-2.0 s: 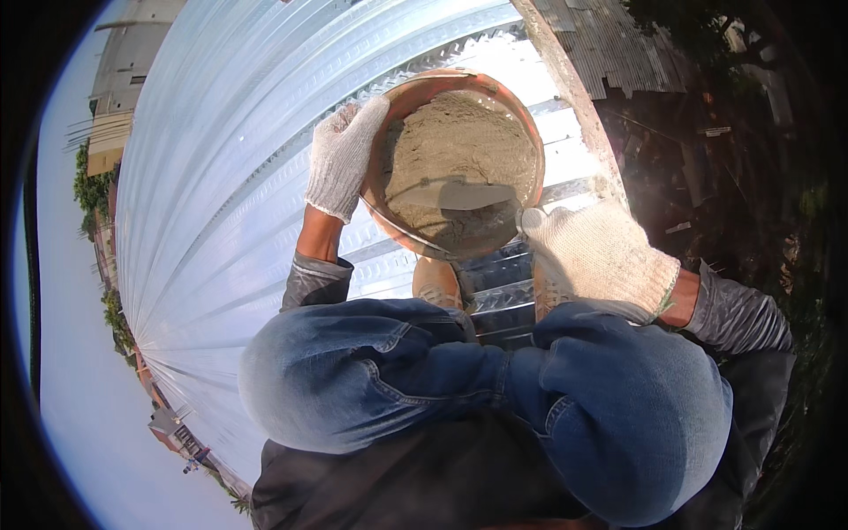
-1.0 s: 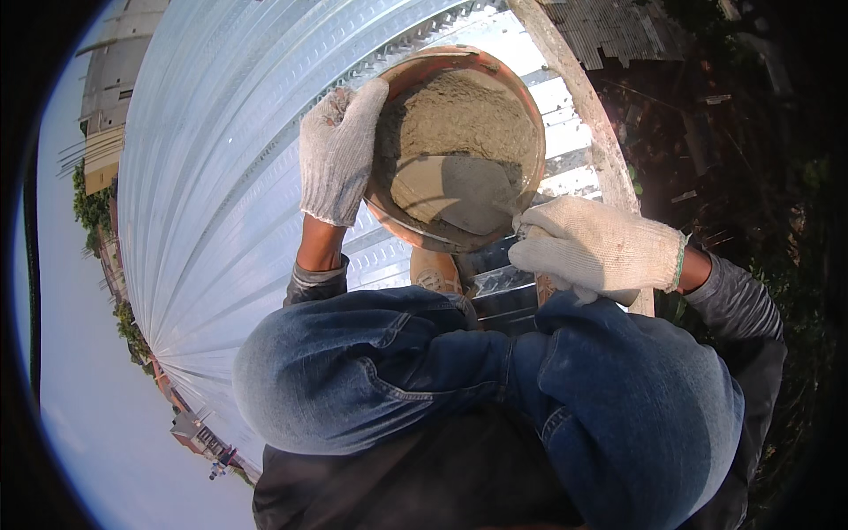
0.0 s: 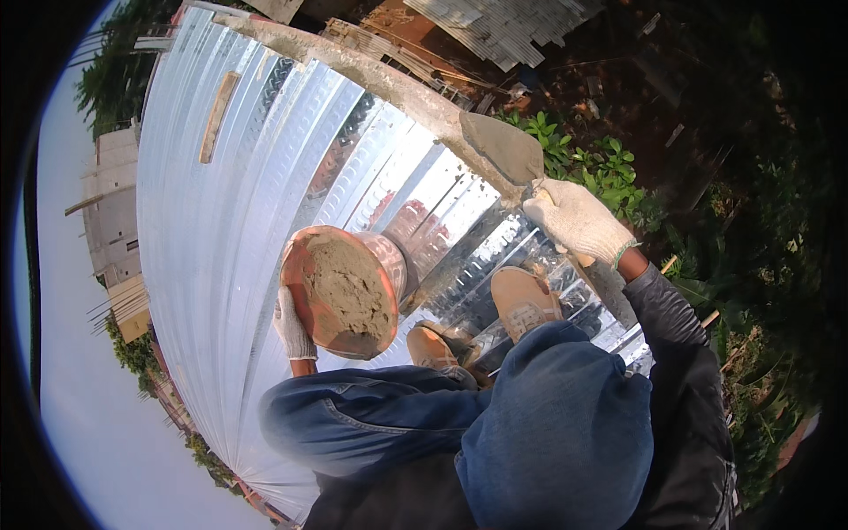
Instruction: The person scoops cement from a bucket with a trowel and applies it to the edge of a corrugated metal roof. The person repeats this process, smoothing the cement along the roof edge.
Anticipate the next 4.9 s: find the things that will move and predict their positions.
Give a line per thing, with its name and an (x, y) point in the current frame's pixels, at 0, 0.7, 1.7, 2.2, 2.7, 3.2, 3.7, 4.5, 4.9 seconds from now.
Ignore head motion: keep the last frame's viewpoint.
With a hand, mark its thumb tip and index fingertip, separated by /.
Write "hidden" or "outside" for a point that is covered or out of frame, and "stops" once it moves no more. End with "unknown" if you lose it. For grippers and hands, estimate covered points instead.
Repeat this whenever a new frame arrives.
metal trowel with wooden handle: (510, 156) (507, 174) (492, 148) (489, 183) (493, 175) stops
right hand: (529, 207)/(536, 211) (532, 241)/(540, 230) (527, 208)/(525, 184) (524, 248)/(518, 227) (518, 226)/(521, 209) (521, 232)/(522, 218) (523, 247)/(526, 233) (531, 242)/(535, 219) (522, 253)/(525, 241)

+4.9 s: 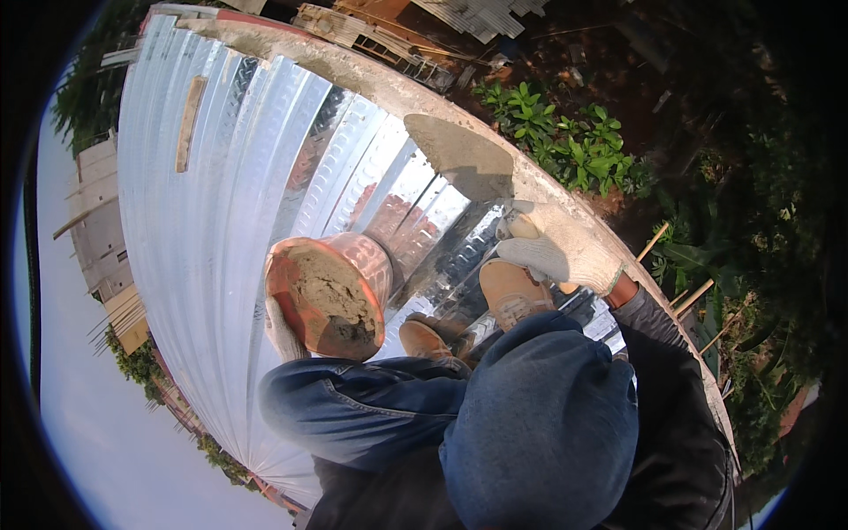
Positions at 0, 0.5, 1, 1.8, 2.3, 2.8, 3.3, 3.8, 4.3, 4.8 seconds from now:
metal trowel with wooden handle: (472, 164) (476, 154) (476, 154) (465, 153) (501, 155) (475, 155) (497, 166) (551, 107) (350, 82) (369, 103)
right hand: (506, 249)/(509, 234) (498, 237)/(503, 212) (510, 219)/(511, 200) (501, 214)/(503, 195) (525, 233)/(532, 214) (514, 216)/(518, 197) (518, 249)/(526, 232) (543, 212)/(554, 197) (366, 138)/(379, 120) (386, 150)/(396, 130)

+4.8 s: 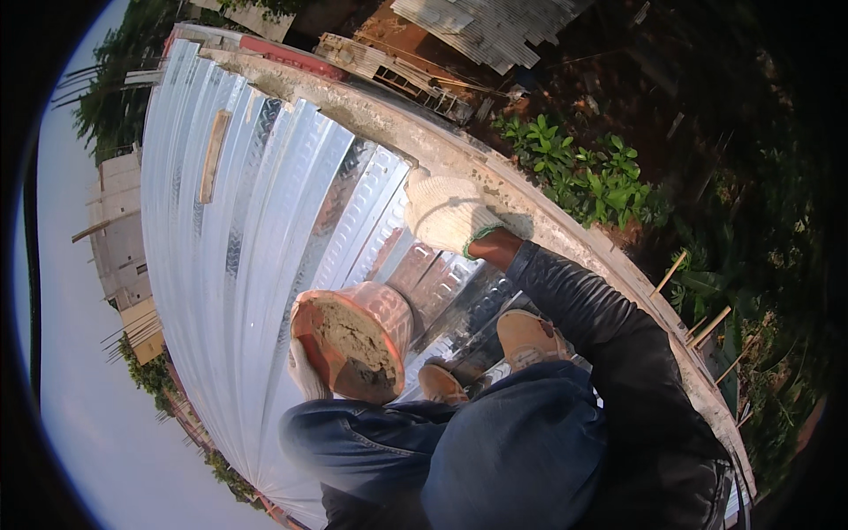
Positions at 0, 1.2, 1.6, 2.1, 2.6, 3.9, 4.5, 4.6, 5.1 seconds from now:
orange cement bucket: (350, 343) (380, 326) (376, 333) (379, 323) (376, 326) (376, 316) (366, 340) (361, 348) (348, 353)
metal trowel with wooden handle: (398, 152) (412, 334) (399, 355) (390, 276) (379, 365) (378, 338) (365, 100) (348, 111) (361, 128)
left hand: (296, 337)/(304, 328) (310, 312)/(317, 334) (308, 315)/(320, 333) (307, 306)/(322, 320) (304, 321)/(320, 327) (305, 326)/(317, 326) (305, 338)/(318, 336) (299, 344)/(312, 340) (231, 342)/(254, 337)
right hand: (413, 201)/(423, 180) (462, 361)/(460, 335) (441, 389)/(447, 366) (476, 324)/(463, 307) (423, 393)/(445, 375) (465, 351)/(439, 335) (377, 135)/(390, 147) (370, 148)/(379, 151) (383, 182)/(388, 169)

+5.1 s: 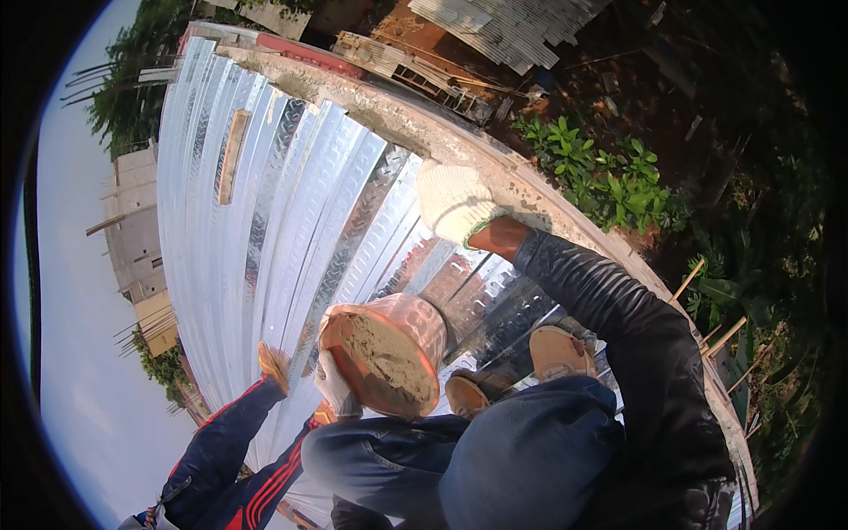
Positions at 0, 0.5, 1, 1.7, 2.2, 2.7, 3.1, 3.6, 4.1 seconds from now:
orange cement bucket: (382, 356) (397, 353) (400, 346) (397, 343) (420, 336) (423, 334) (395, 328) (391, 340) (388, 345)
metal trowel with wooden handle: (401, 138) (387, 121) (413, 128) (432, 159) (454, 346) (450, 373) (414, 357) (414, 127) (406, 148)
left hand: (264, 343)/(287, 337) (270, 337)/(297, 332) (282, 330)/(301, 329) (340, 340)/(351, 337) (346, 326)/(352, 330) (346, 322)/(353, 330) (328, 326)/(338, 324) (329, 328)/(341, 327) (327, 332)/(339, 331)
right hand: (425, 194)/(430, 180) (402, 174)/(403, 160) (424, 185)/(432, 169) (449, 209)/(452, 192) (522, 389)/(525, 364) (493, 410)/(514, 393) (462, 394)/(485, 400) (445, 174)/(455, 169) (431, 204)/(436, 187)

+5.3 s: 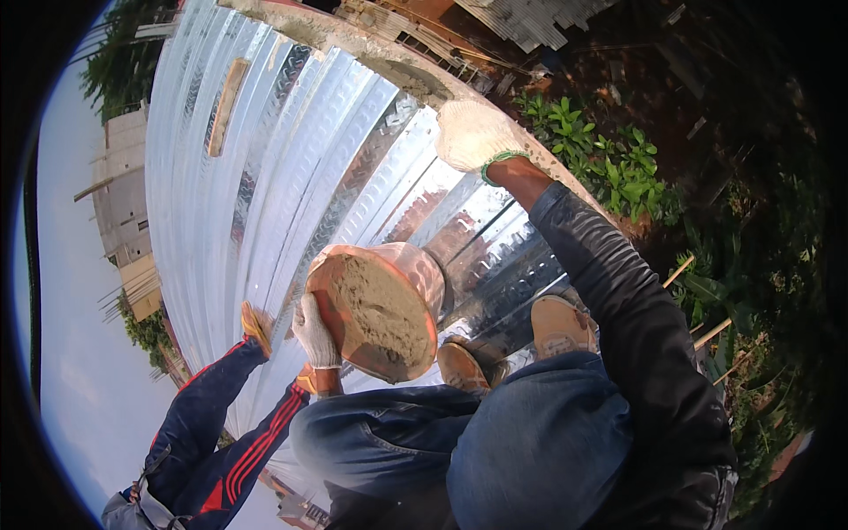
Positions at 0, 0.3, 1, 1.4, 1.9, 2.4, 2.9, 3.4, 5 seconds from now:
orange cement bucket: (375, 311) (371, 315) (370, 318) (377, 314) (387, 311) (393, 310) (384, 313) (376, 315) (370, 309)
metal trowel with wooden handle: (416, 83) (415, 83) (377, 71) (390, 61) (354, 28) (363, 38) (391, 37) (387, 82) (405, 75)
left hand: (307, 296)/(319, 297) (303, 302)/(315, 302) (304, 301)/(317, 302) (310, 297)/(324, 297) (319, 296)/(329, 303) (322, 299)/(330, 311) (317, 299)/(327, 307) (312, 297)/(324, 298) (306, 296)/(320, 295)
right hand: (443, 140)/(447, 130) (433, 139)/(447, 137) (384, 129)/(387, 122) (413, 100)/(418, 93) (413, 59)/(414, 47) (421, 9)/(407, 11) (432, 66)/(445, 63) (421, 128)/(423, 118) (431, 122)/(438, 111)

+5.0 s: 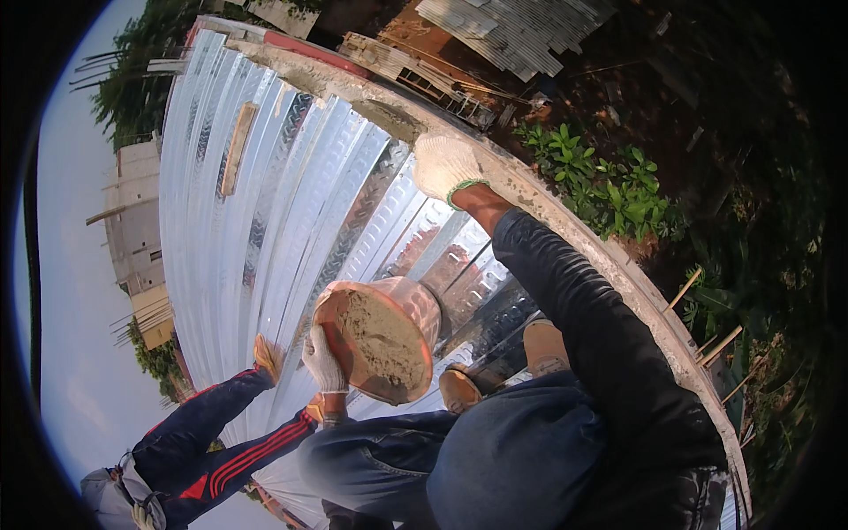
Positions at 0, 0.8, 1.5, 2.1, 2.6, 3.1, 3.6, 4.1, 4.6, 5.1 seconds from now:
orange cement bucket: (375, 341) (375, 345) (380, 333) (388, 325) (388, 326) (389, 326) (389, 327) (384, 321) (366, 329) (366, 330)
metal trowel with wooden handle: (395, 123) (442, 174) (455, 212) (459, 235) (463, 228) (463, 229) (466, 228) (460, 228) (448, 237) (449, 239)
right hand: (421, 165)/(427, 154) (450, 230)/(457, 219) (481, 280)/(494, 272) (479, 306)/(497, 290) (474, 295)/(489, 281) (471, 293)/(485, 278) (469, 295)/(483, 280) (469, 295)/(483, 282) (463, 307)/(469, 292) (465, 307)/(471, 295)

